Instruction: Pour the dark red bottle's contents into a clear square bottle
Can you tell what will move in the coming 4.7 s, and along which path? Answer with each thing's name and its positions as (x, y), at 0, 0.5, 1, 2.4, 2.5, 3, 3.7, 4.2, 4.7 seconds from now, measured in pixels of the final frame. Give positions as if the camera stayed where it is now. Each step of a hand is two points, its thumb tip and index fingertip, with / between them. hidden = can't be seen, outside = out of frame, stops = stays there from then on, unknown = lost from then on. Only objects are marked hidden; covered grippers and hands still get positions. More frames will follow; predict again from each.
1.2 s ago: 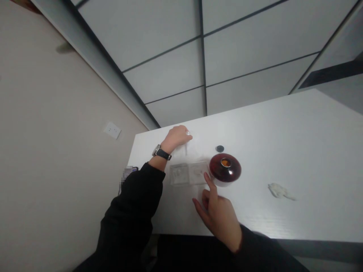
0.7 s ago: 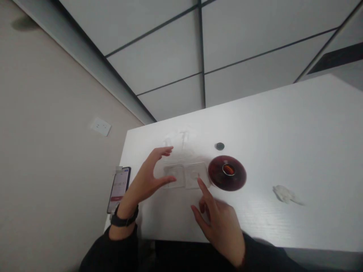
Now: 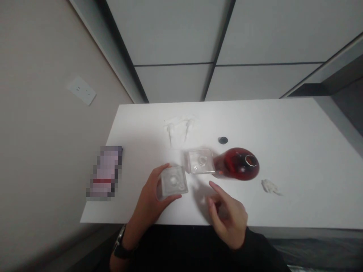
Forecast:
clear square bottle: (172, 182) (181, 193) (173, 213) (169, 232) (169, 232) (164, 232) (165, 231) (163, 235) (164, 237)
dark red round bottle: (238, 164) (239, 165) (218, 215) (202, 213) stops
left hand: (178, 192)/(168, 167) (182, 205)/(177, 179) (179, 232)/(168, 192) (169, 253)/(182, 218) (169, 254)/(183, 219) (169, 255)/(183, 222) (171, 260)/(178, 223) (169, 261)/(179, 228) (169, 261)/(181, 229)
right hand: (210, 198)/(207, 183) (220, 177)/(255, 153) (201, 226)/(219, 193) (192, 228)/(209, 190) stops

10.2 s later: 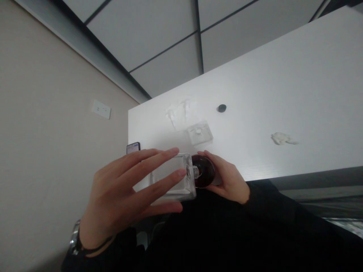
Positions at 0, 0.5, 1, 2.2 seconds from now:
clear square bottle: (172, 178) (175, 177) (176, 177) (186, 179)
left hand: (180, 196)/(183, 174) (186, 197)/(187, 172) (187, 198)/(186, 178) (205, 203)/(198, 180)

